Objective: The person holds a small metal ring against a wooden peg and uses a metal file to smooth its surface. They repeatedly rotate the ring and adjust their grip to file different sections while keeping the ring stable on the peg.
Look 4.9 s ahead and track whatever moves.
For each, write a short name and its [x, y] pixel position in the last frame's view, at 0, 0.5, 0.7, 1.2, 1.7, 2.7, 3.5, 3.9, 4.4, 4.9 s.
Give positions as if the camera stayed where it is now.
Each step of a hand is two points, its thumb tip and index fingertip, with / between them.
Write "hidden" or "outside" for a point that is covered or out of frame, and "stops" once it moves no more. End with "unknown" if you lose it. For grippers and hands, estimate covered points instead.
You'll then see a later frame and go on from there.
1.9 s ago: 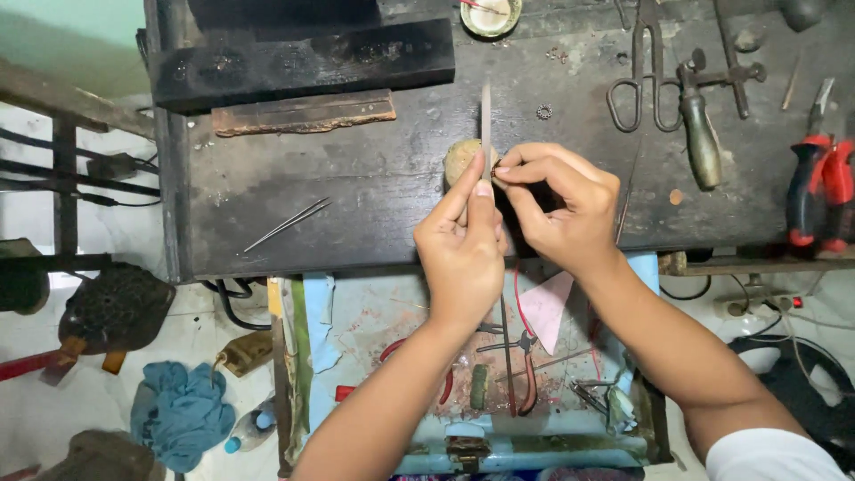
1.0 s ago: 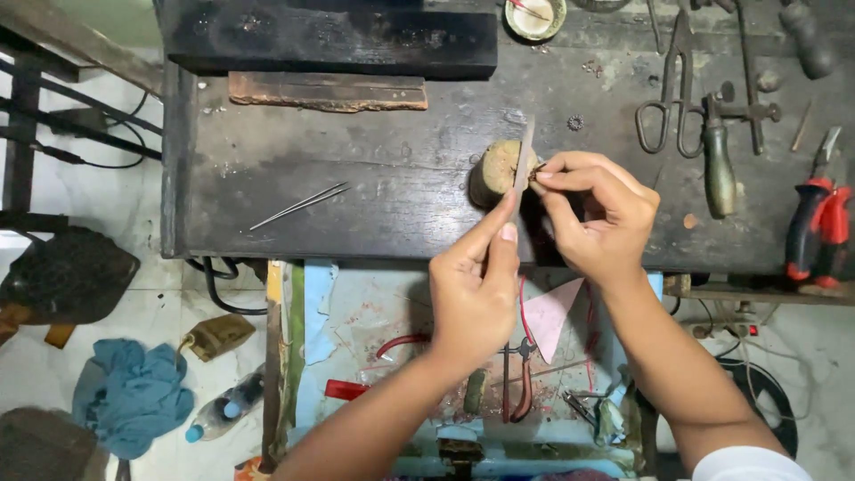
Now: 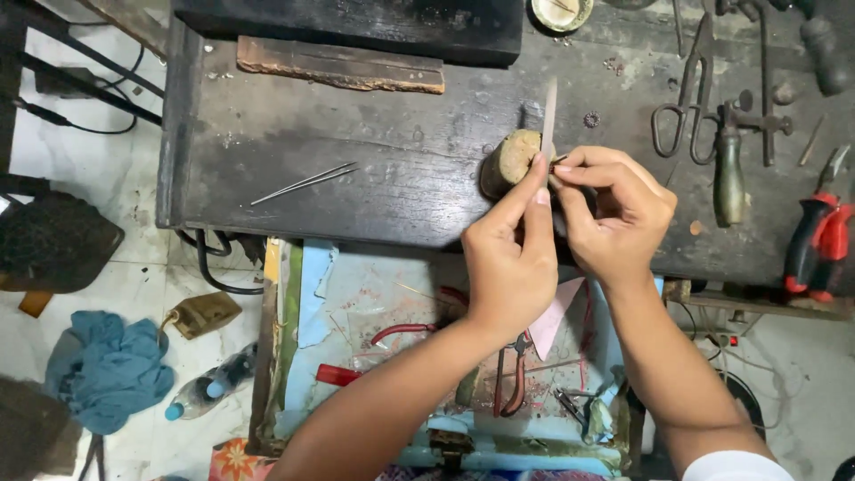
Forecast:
flat metal file: [548, 142] [555, 146] [554, 151] [581, 197] [587, 207] [593, 200] [592, 175] [538, 202] [539, 206] [545, 185]
small metal ring: [556, 164] [558, 168] [559, 166] [596, 270] [603, 280] [606, 277] [599, 251] [563, 169] stops
left hand: [537, 197]/[540, 155] [537, 200]/[544, 159] [534, 199]/[548, 160] [587, 278]/[589, 263] [593, 288]/[597, 272] [597, 279]/[598, 266] [594, 252]/[609, 248] [514, 253]/[530, 211] [520, 262]/[529, 225] [512, 243]/[524, 203]
right hand: [556, 164]/[559, 171] [559, 166]/[562, 174] [561, 170]/[563, 175] [591, 275]/[600, 269] [598, 284]/[605, 278] [609, 290]/[611, 275] [589, 260]/[600, 249] [564, 173]/[566, 179] [566, 173]/[566, 180] [554, 167]/[558, 174]

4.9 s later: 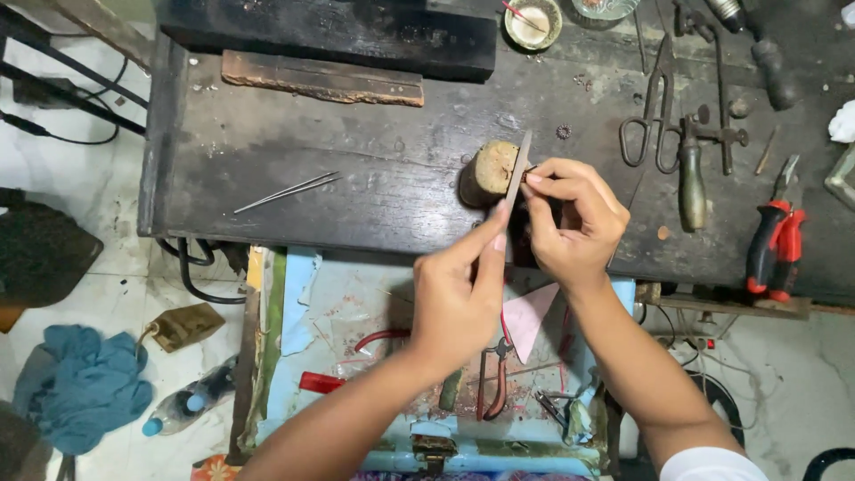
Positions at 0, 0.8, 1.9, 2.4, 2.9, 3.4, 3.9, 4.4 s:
flat metal file: [513, 191] [499, 176] [502, 208] [504, 208] [509, 198] [513, 187] [517, 174] [518, 154]
left hand: [484, 246]/[495, 209] [494, 232]/[505, 196] [488, 257]/[497, 222] [486, 249]/[499, 210] [492, 242]/[500, 203] [500, 237]/[505, 203] [498, 238]/[500, 199] [511, 205]/[514, 168]

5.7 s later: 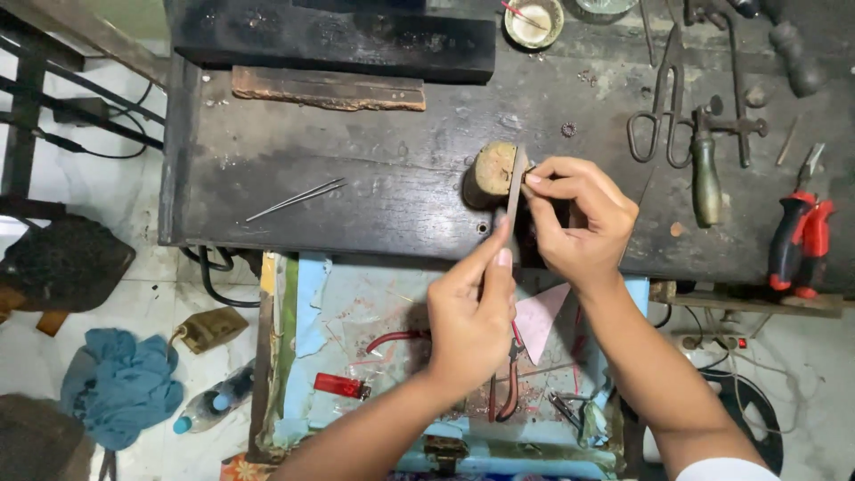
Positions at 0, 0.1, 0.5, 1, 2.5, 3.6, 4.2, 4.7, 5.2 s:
flat metal file: [513, 207] [516, 169] [509, 197] [510, 195] [504, 213] [495, 151] [504, 156] [521, 151] [523, 159]
left hand: [501, 258]/[505, 221] [506, 216]/[512, 180] [497, 243]/[502, 204] [500, 244]/[505, 206] [492, 234]/[498, 196] [481, 209]/[487, 169] [495, 206]/[501, 165] [511, 204]/[515, 167] [510, 209]/[517, 173]

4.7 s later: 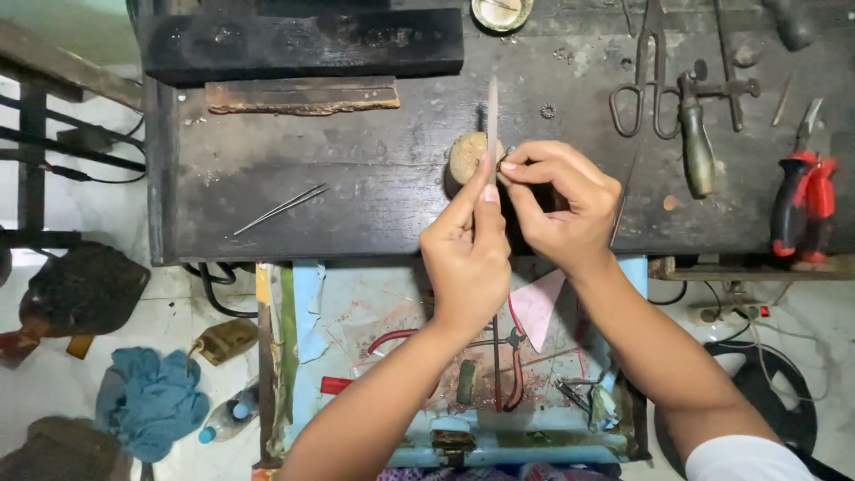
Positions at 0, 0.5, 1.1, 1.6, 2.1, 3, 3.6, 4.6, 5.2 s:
flat metal file: [492, 140] [495, 149] [493, 172] [464, 171] [479, 148] [492, 177] [494, 178] [493, 164] [492, 186]
left hand: [488, 195]/[487, 158] [488, 201]/[490, 164] [487, 229]/[486, 189] [458, 225]/[459, 186] [458, 211]/[460, 173] [492, 227]/[490, 189] [495, 225]/[493, 187] [484, 204]/[490, 165] [489, 237]/[489, 197]

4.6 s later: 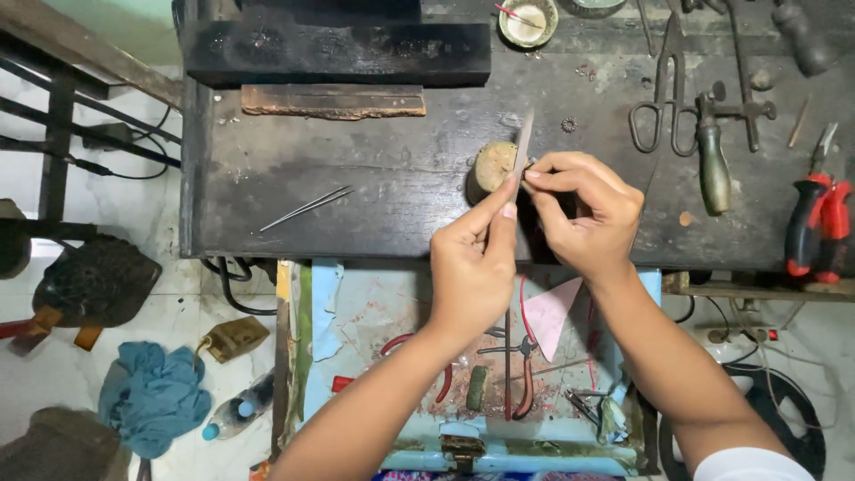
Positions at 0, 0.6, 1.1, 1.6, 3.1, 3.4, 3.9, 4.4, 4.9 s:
flat metal file: [517, 171] [515, 193] [514, 195] [509, 176] [465, 251] [469, 250] [474, 252] [496, 241] [507, 229]
small metal ring: [525, 172] [526, 174] [525, 174] [524, 174] [571, 231] [572, 246] [570, 223] [524, 178] [524, 175]
left hand: [506, 209]/[514, 172] [509, 242]/[512, 203] [500, 245]/[504, 206] [497, 206]/[508, 169] [457, 305]/[451, 269] [460, 308]/[454, 273] [465, 308]/[460, 269] [489, 290]/[491, 247] [499, 279]/[504, 244]
right hand: [529, 174]/[530, 179] [529, 175]/[530, 180] [529, 178]/[529, 180] [528, 175]/[529, 180] [572, 241]/[585, 237] [577, 256]/[588, 249] [573, 232]/[593, 223] [528, 180]/[533, 184] [528, 179]/[532, 182]

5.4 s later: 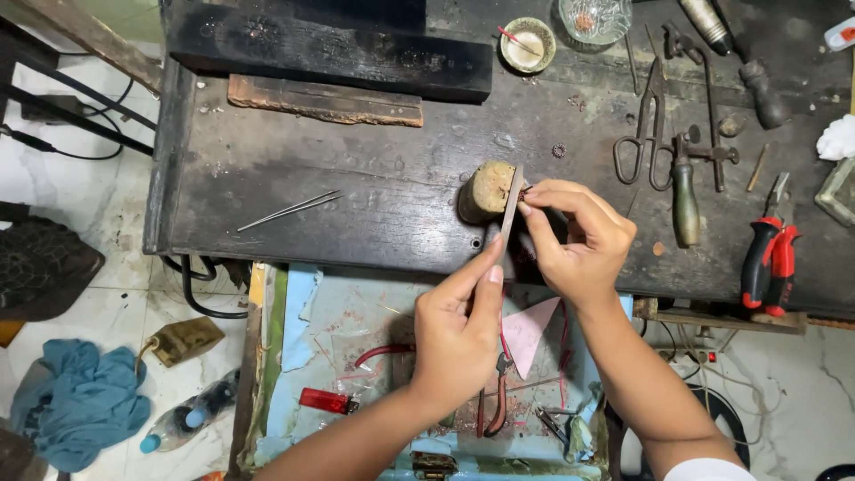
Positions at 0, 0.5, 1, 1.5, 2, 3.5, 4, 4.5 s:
flat metal file: [506, 227] [501, 213] [504, 187] [508, 186] [509, 187] [512, 202] [516, 190] [506, 170]
small metal ring: [522, 195] [519, 195] [520, 194] [522, 191] [521, 192] [527, 196] [527, 197] [535, 210]
left hand: [496, 274]/[500, 239] [489, 262]/[493, 224] [493, 226]/[498, 194] [499, 220]/[508, 187] [499, 217]/[509, 187] [505, 247]/[507, 211] [504, 220]/[513, 187] [508, 223]/[503, 170]
right hand: [526, 199]/[529, 202] [521, 196]/[527, 198] [522, 193]/[529, 197] [520, 193]/[530, 196] [520, 193]/[528, 197] [533, 200]/[532, 204] [533, 199]/[534, 204] [538, 216]/[542, 217]

